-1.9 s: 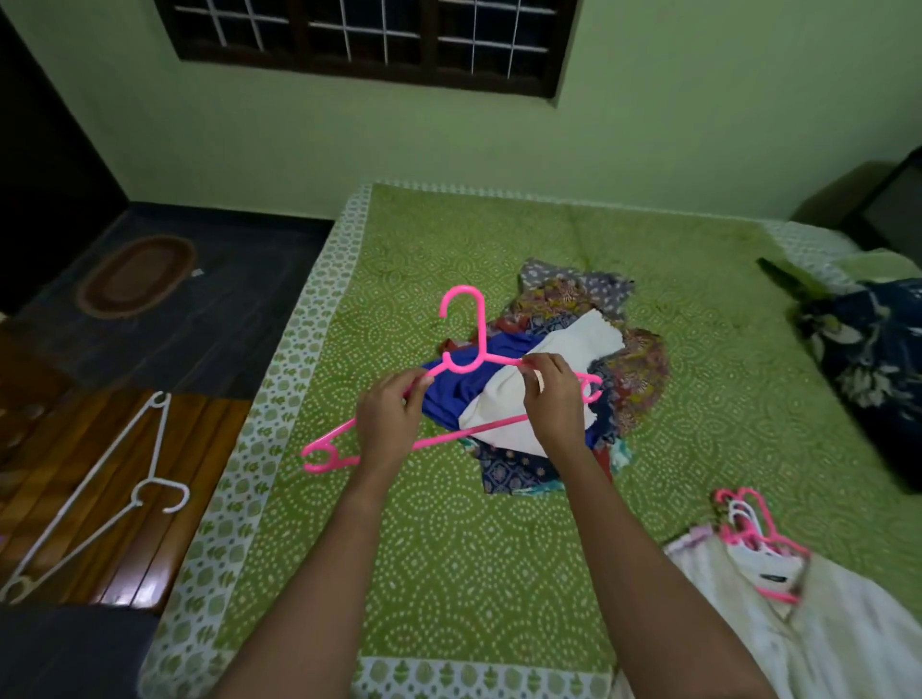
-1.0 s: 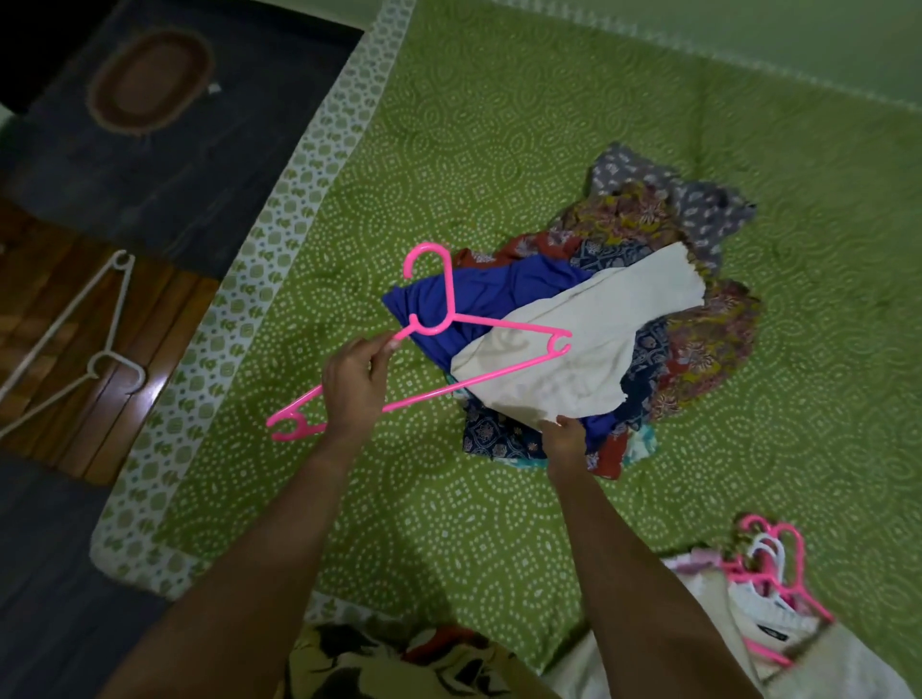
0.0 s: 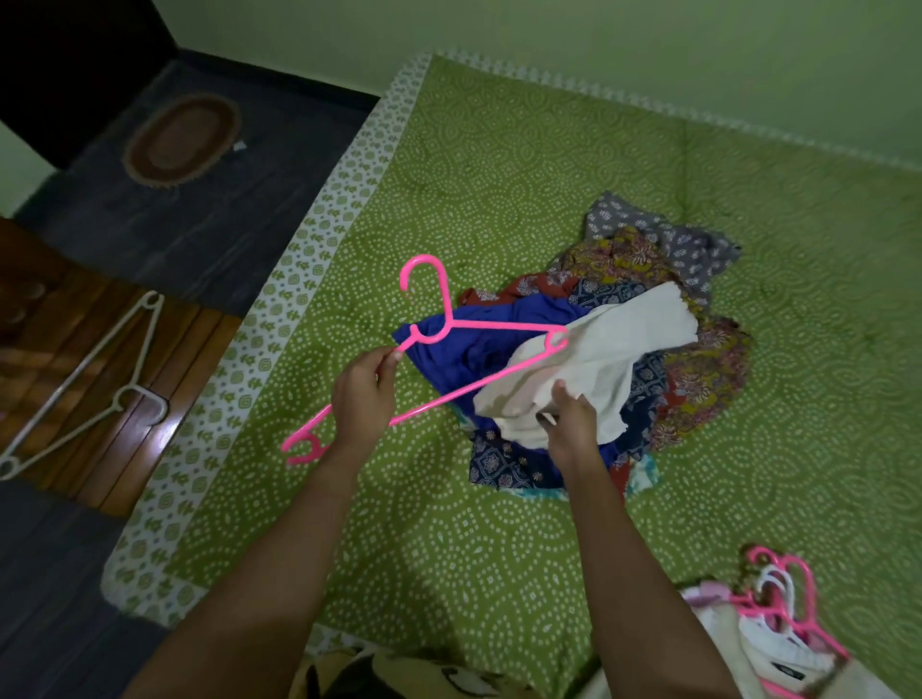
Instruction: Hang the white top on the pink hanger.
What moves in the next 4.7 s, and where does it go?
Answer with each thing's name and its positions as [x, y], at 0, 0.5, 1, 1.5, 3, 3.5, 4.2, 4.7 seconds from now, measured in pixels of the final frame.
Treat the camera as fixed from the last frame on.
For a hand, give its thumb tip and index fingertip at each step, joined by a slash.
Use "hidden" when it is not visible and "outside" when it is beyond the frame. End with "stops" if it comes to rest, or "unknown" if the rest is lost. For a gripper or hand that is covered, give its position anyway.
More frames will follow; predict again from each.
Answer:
pink plastic hanger: [438, 337] [418, 263] outside [430, 211] [350, 256] [276, 232] [252, 268] [334, 288]
white ribbed top: [579, 368] [525, 402] [301, 414] [352, 467] [391, 485] [554, 417] [535, 449] [458, 465]
left hand: [391, 349]/[394, 349] [352, 292]/[340, 273] [155, 219]/[141, 289] [319, 295]/[319, 302] [347, 366]/[286, 375] [214, 258]/[167, 355] [170, 262]/[113, 357] [260, 295]/[225, 379]
right hand: [558, 382]/[570, 392] [610, 293]/[581, 286] [597, 66]/[509, 21] [248, 291]/[284, 252] [499, 304]/[469, 289] [772, 253]/[766, 241] [648, 296]/[628, 312] [396, 277]/[411, 211]

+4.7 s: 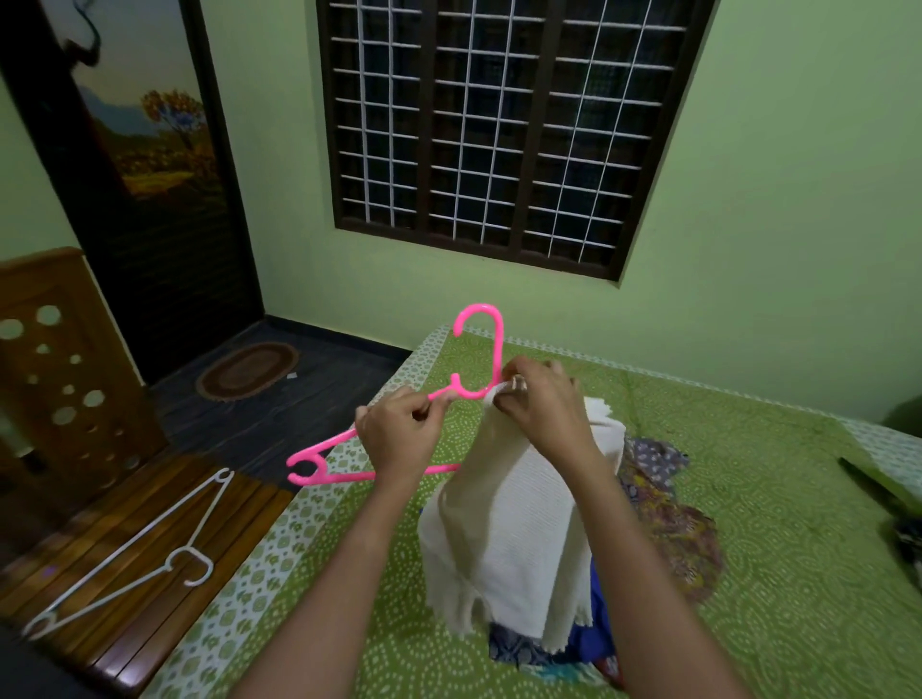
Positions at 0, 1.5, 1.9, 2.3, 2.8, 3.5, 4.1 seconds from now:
pink plastic hanger: [478, 395] [551, 376] [553, 404] [523, 414] [514, 447] [472, 390] [483, 376]
white ribbed top: [511, 522] [537, 517] [551, 517] [499, 529] [508, 539] [444, 498] [475, 489]
left hand: [457, 392]/[430, 429] [420, 478]/[397, 485] [392, 416]/[388, 424] [468, 439]/[488, 416] [457, 415]/[464, 407] [425, 391]/[422, 411] [328, 380]/[351, 376]
right hand: [500, 393]/[505, 372] [564, 357]/[574, 390] [562, 374]/[576, 394] [520, 384]/[524, 410] [478, 406]/[472, 411] [457, 388]/[472, 399] [486, 362]/[509, 393]

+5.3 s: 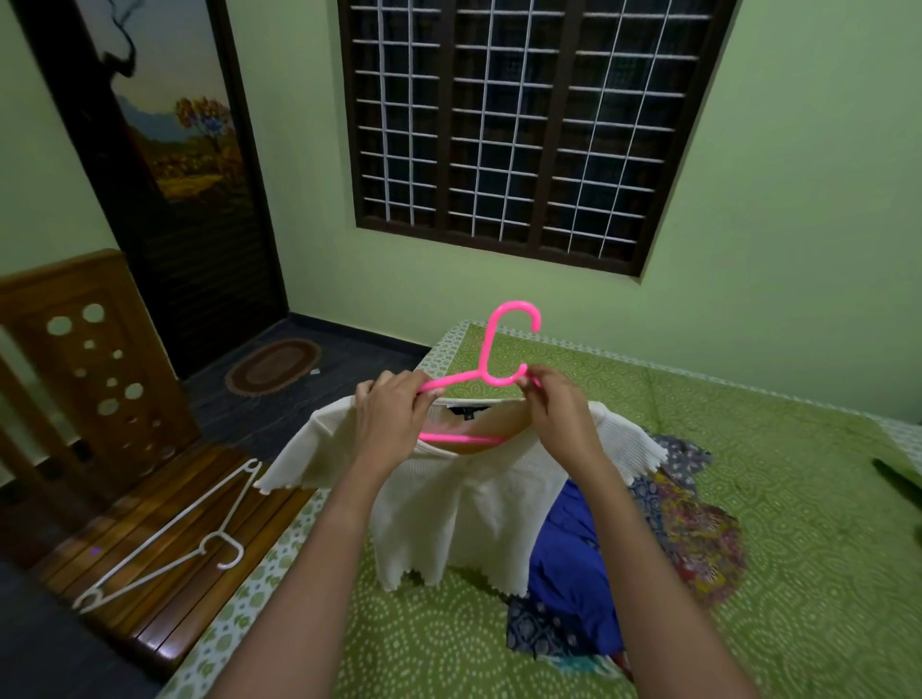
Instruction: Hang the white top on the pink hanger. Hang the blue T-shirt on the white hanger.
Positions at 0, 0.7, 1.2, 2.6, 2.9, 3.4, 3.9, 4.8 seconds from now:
pink plastic hanger: [490, 379] [499, 479] outside hidden outside outside outside outside
white ribbed top: [464, 490] outside outside hidden hidden outside outside outside
left hand: [439, 382]/[430, 383] [433, 524]/[425, 513] outside unknown
right hand: [522, 381]/[520, 369] [550, 509]/[546, 491] outside unknown

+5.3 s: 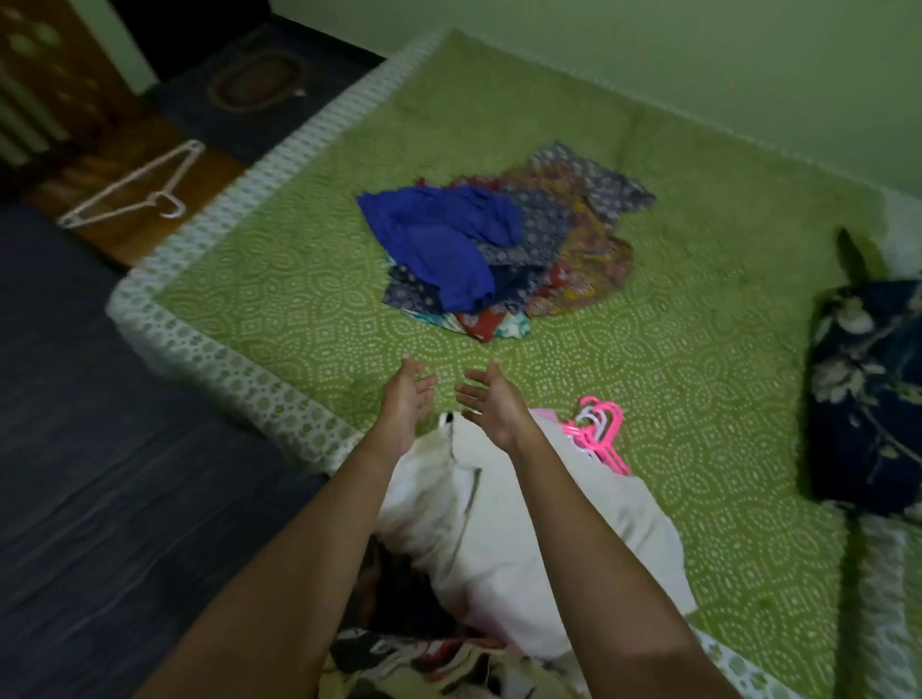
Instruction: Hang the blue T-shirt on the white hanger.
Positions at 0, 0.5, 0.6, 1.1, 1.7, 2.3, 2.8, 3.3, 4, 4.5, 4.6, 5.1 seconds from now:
white plastic hanger: [147, 187] [147, 187] [147, 187] [147, 187] [147, 187] [141, 190] [144, 202] [104, 177] [111, 173] [222, 171] [244, 165] [298, 169]
left hand: [408, 356]/[426, 366] outside outside outside outside/[19, 142] [110, 204]/[121, 201] [117, 213]/[127, 217] [78, 193]/[90, 192] [34, 124]/[58, 125] [164, 115]/[180, 131] [192, 109]/[203, 128] [257, 126]/[265, 139]
right hand: [491, 359]/[459, 375] [94, 246]/[82, 272] [18, 219]/[10, 249] outside [61, 130]/[69, 144] [158, 203]/[166, 206] [151, 219]/[158, 220] [83, 174]/[88, 166] [91, 140]/[114, 148] [223, 136]/[240, 142] [250, 130]/[265, 136] [311, 140]/[323, 144]

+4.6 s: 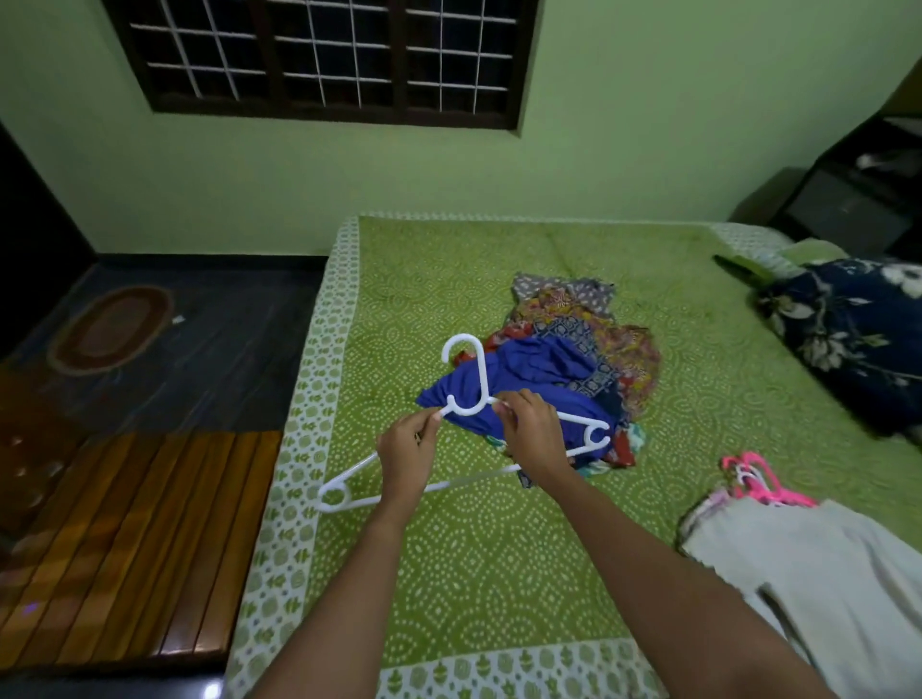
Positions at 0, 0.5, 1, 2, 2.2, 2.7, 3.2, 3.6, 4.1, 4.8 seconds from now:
white plastic hanger: [468, 435] [473, 408] [440, 406] [437, 407] [438, 392] [431, 331] [432, 244] [413, 221] [445, 211] [479, 218]
blue T-shirt: [521, 378] [521, 378] [521, 378] [522, 401] [523, 393] [504, 388] [447, 383] [453, 322] [467, 351] [441, 385]
left hand: [435, 411]/[440, 423] [446, 390]/[450, 398] [417, 397]/[415, 397] [419, 393]/[420, 396] [421, 382]/[423, 386] [413, 323]/[410, 327] [440, 268]/[450, 281] [423, 255]/[435, 265] [479, 216]/[473, 240] [478, 232]/[464, 238]
right hand: [501, 401]/[499, 398] [500, 376]/[503, 375] [516, 383]/[518, 393] [528, 395]/[528, 390] [527, 364]/[530, 373] [520, 305]/[524, 320] [493, 238]/[488, 242] [514, 195]/[523, 194] [523, 185]/[534, 191] [508, 315]/[503, 306]

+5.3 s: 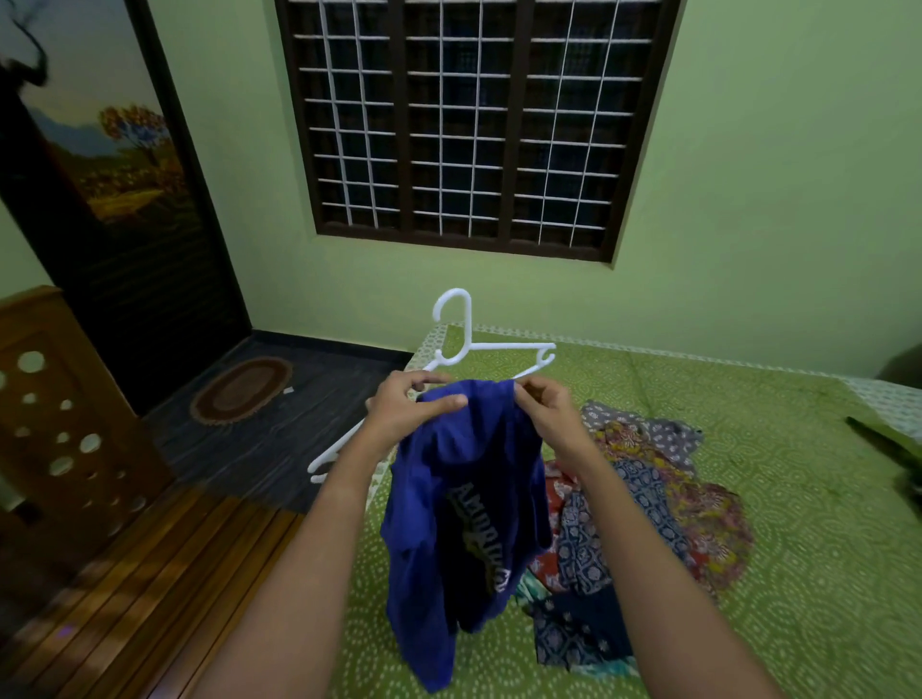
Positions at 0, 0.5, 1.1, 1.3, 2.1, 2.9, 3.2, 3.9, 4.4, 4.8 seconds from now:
white plastic hanger: [458, 363] [494, 354] [434, 337] [441, 328] [447, 337] [461, 391] [456, 403] [474, 417] [472, 399] [489, 389]
blue T-shirt: [461, 512] [468, 526] [461, 516] [437, 517] [425, 518] [519, 553] [543, 556] [531, 541] [517, 498] [535, 487]
left hand: [477, 394]/[460, 383] [475, 379]/[472, 386] [417, 364]/[420, 373] [428, 359]/[431, 367] [424, 360]/[424, 374] [419, 385]/[428, 374] [413, 396]/[424, 391] [436, 411]/[444, 407] [440, 407]/[445, 398] [462, 416]/[455, 418]
right hand: [503, 388]/[499, 397] [488, 429]/[496, 404] [589, 443]/[585, 450] [516, 442]/[517, 443] [454, 454]/[455, 483] [586, 408]/[582, 421] [620, 391]/[606, 411] [551, 390]/[538, 379] [470, 375]/[492, 390] [504, 348]/[507, 369]

